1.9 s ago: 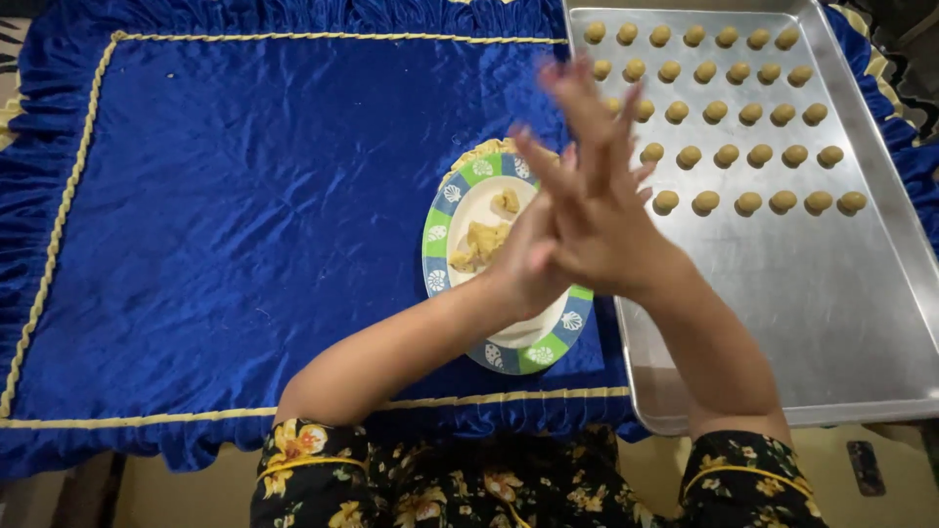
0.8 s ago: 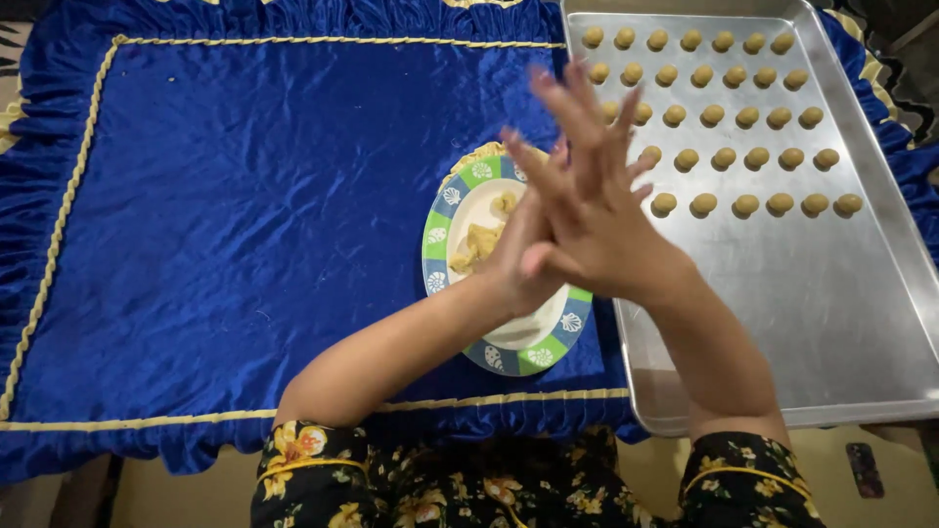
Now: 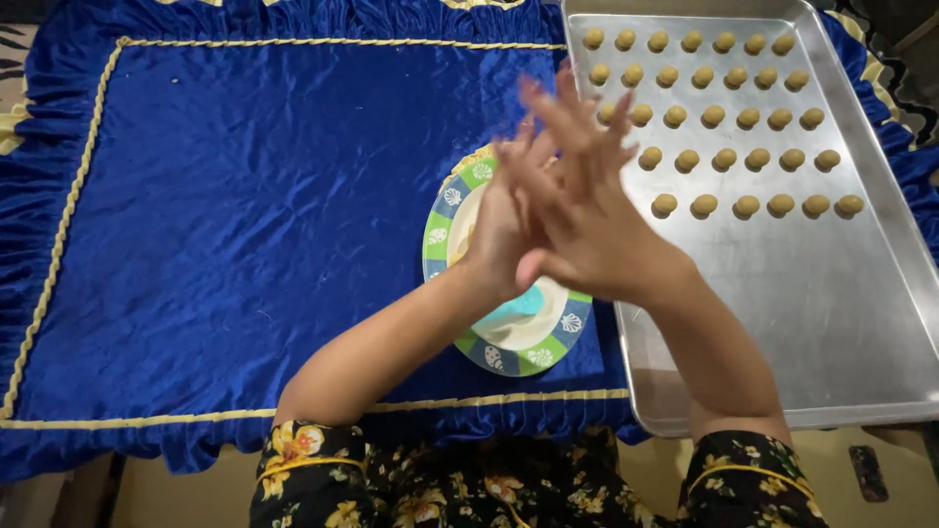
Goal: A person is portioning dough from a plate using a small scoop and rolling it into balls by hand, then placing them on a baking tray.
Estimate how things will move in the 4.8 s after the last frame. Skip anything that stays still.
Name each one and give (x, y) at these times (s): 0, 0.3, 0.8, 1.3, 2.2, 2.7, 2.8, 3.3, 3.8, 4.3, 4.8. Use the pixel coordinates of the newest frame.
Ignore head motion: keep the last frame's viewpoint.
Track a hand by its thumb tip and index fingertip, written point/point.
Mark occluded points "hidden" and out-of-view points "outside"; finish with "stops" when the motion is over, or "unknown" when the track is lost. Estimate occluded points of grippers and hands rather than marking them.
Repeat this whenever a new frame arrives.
small yellow dough ball: hidden hidden (540, 176) (566, 179) (574, 203) (573, 198) (569, 197) (567, 190) hidden hidden hidden
left hand: (520, 140)/(591, 117) (591, 205)/(593, 131) (534, 138)/(569, 66) (577, 202)/(596, 125) (575, 224)/(606, 142) (574, 219)/(600, 153) (576, 221)/(601, 159) (577, 211)/(598, 155) (577, 212)/(602, 159) (575, 214)/(603, 158) (573, 220)/(607, 163)
right hand: (509, 278)/(482, 154) (532, 217)/(551, 114) (534, 189)/(529, 153) (530, 204)/(577, 157) (553, 188)/(589, 180) (549, 187)/(578, 180) (551, 185)/(572, 178) (549, 176)/(565, 182) (548, 183)/(565, 189) (544, 181)/(560, 193) (547, 186)/(559, 194)

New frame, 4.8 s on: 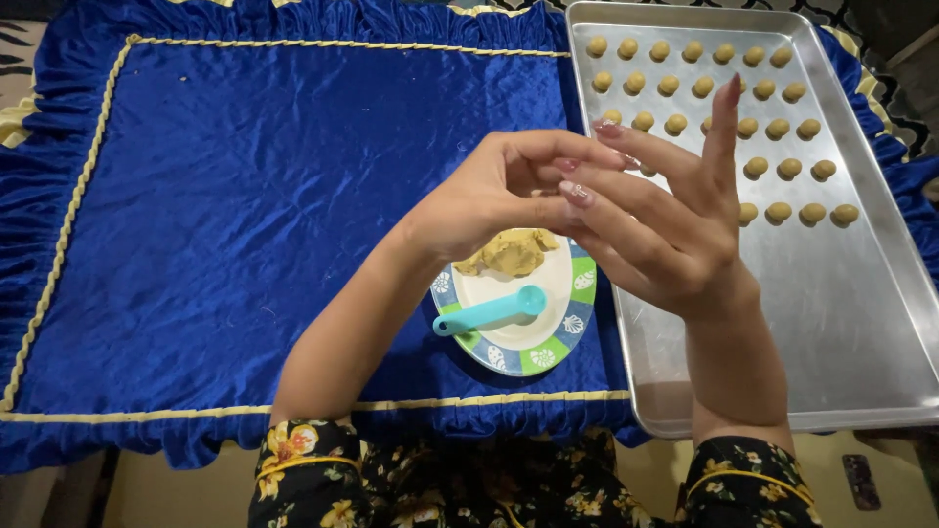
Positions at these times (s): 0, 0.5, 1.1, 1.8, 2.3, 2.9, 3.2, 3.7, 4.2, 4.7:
turquoise plastic measuring scoop: (493, 311) (493, 311) (493, 311) (493, 311) (493, 311) (493, 311) (493, 311) (493, 311) (506, 279) (453, 206)
small yellow dough ball: hidden (596, 182) (691, 125) (634, 212) stops
left hand: (581, 218)/(615, 164) (585, 184)/(613, 135) (558, 139)/(583, 76) (567, 157)/(589, 94) (566, 165)/(593, 103) (571, 172)/(596, 107) (588, 203)/(616, 132) (505, 306)/(488, 288) (492, 295)/(485, 287) (456, 204)/(452, 223)
right hand: (554, 186)/(567, 193) (550, 202)/(611, 157) (673, 144)/(692, 103) (629, 223)/(631, 197) (647, 212)/(650, 192) (664, 220)/(668, 207) (640, 213)/(637, 194) (631, 205)/(626, 181) (520, 213)/(508, 193) (516, 222)/(516, 202)

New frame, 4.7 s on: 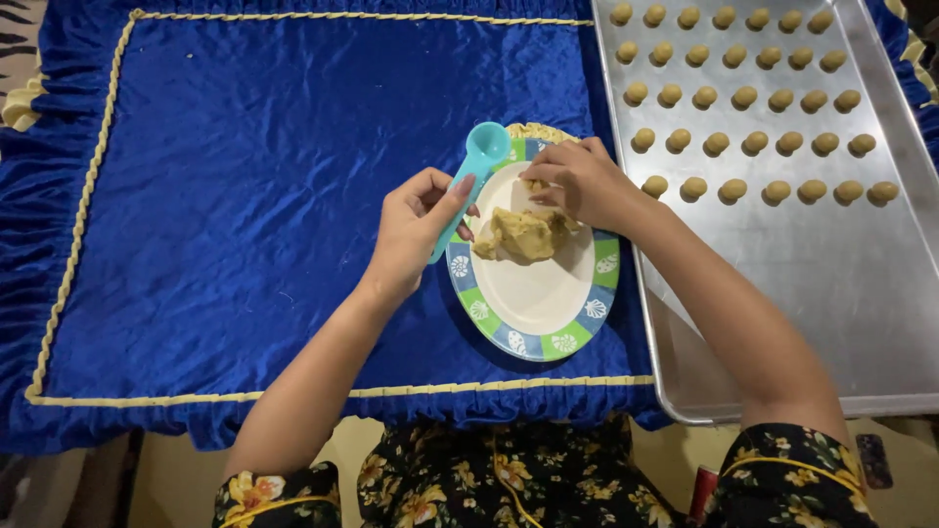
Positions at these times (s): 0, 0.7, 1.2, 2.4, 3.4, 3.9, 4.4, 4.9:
turquoise plastic measuring scoop: (468, 183) (472, 191) (472, 198) (501, 243) (519, 255) (519, 254) (521, 258) (517, 248)
small yellow dough piece: (537, 185) (591, 173) (584, 190) (546, 223) (552, 237) (552, 237) (559, 238) (548, 231)
left hand: (472, 182)/(467, 202) (474, 188)/(467, 209) (474, 194)/(468, 214) (509, 247)/(509, 252) (520, 265)/(526, 274) (519, 263)/(525, 271) (523, 265)/(527, 276) (518, 257)/(521, 269)
right hand: (532, 200)/(532, 180) (606, 161)/(577, 153) (581, 198)/(563, 186) (540, 245)/(529, 203) (554, 228)/(536, 224) (550, 236)/(532, 217) (550, 238)/(536, 231) (559, 214)/(544, 195)

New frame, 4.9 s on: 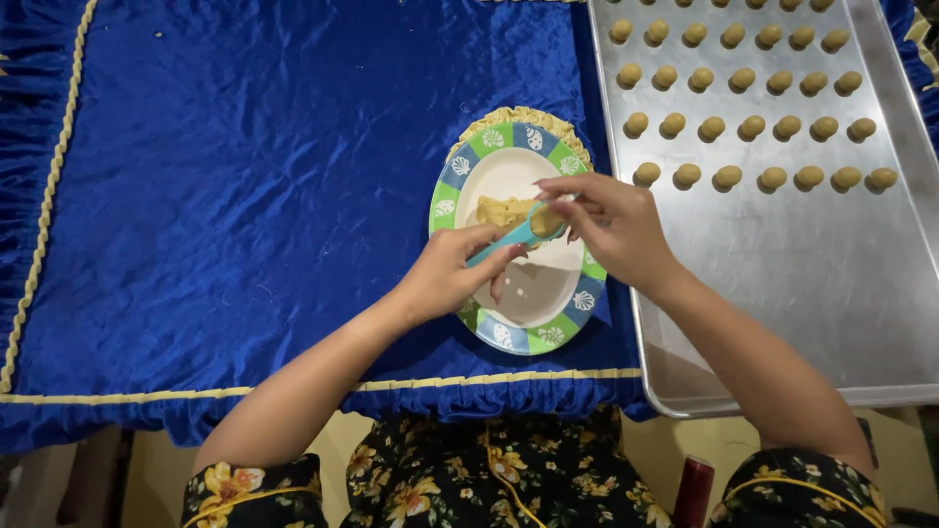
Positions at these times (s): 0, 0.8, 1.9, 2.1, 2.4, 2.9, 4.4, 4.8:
turquoise plastic measuring scoop: (514, 239) (492, 212) (515, 245) (508, 238) (506, 239) (506, 240) (508, 279) (508, 279)
small yellow dough piece: (546, 221) (521, 187) (553, 225) (545, 216) (543, 218) hidden (570, 199) (526, 154)
left hand: (514, 248)/(517, 260) (490, 223)/(497, 232) (512, 253)/(516, 266) (509, 245)/(513, 259) (507, 245)/(515, 259) (509, 246)/(519, 255) (503, 210)/(494, 148) (518, 75)/outside
right hand: (557, 202)/(541, 183) (536, 242)/(527, 219) (541, 245)/(533, 205) (545, 232)/(535, 186) (541, 235)/(530, 194) (538, 227)/(535, 223) (560, 221)/(547, 183) (529, 145)/(492, 130)

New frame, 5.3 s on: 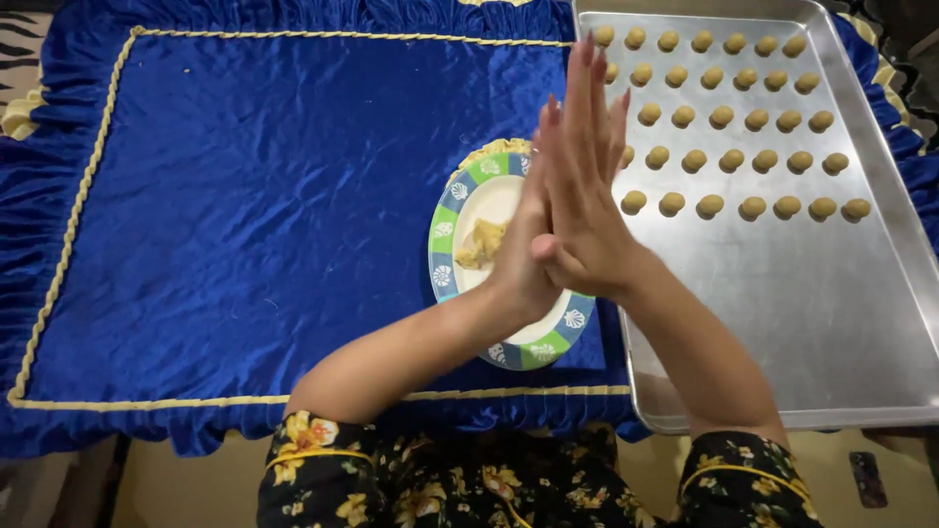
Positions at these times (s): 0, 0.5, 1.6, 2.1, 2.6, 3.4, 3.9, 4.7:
left hand: (518, 157)/(551, 114) (505, 136)/(554, 91) (524, 141)/(597, 134) (522, 139)/(574, 96) (586, 169)/(599, 114) (589, 218)/(608, 151) (550, 182)/(610, 138) (540, 261)/(596, 141)
right hand: (531, 255)/(532, 127) (515, 296)/(492, 176) (536, 248)/(530, 130) (504, 288)/(489, 181) (506, 341)/(457, 231) (522, 275)/(486, 180) (549, 251)/(535, 124) (529, 253)/(511, 141)

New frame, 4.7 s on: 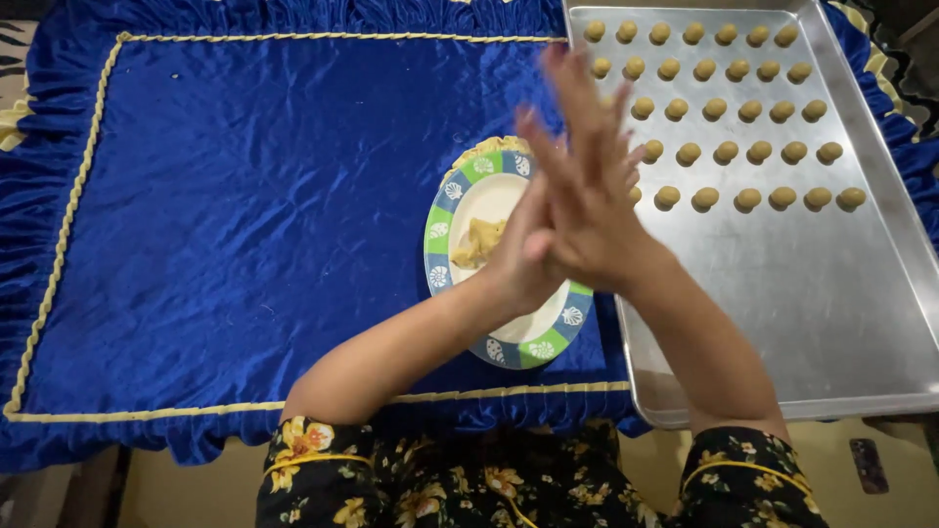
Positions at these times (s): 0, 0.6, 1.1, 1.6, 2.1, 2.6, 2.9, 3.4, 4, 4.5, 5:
left hand: (532, 264)/(587, 140) (507, 128)/(571, 86) (578, 205)/(593, 130) (528, 145)/(584, 125) (489, 106)/(556, 105) (588, 175)/(622, 125) (596, 199)/(622, 153) (593, 203)/(614, 161) (592, 201)/(605, 164) (595, 201)/(616, 165) (594, 214)/(620, 155)
right hand: (521, 255)/(500, 143) (499, 287)/(474, 155) (509, 263)/(490, 141) (512, 261)/(489, 130) (531, 181)/(505, 129) (558, 174)/(550, 162) (567, 184)/(577, 164) (573, 181)/(592, 169) (570, 175)/(598, 173) (566, 178)/(595, 161) (564, 190)/(597, 177)

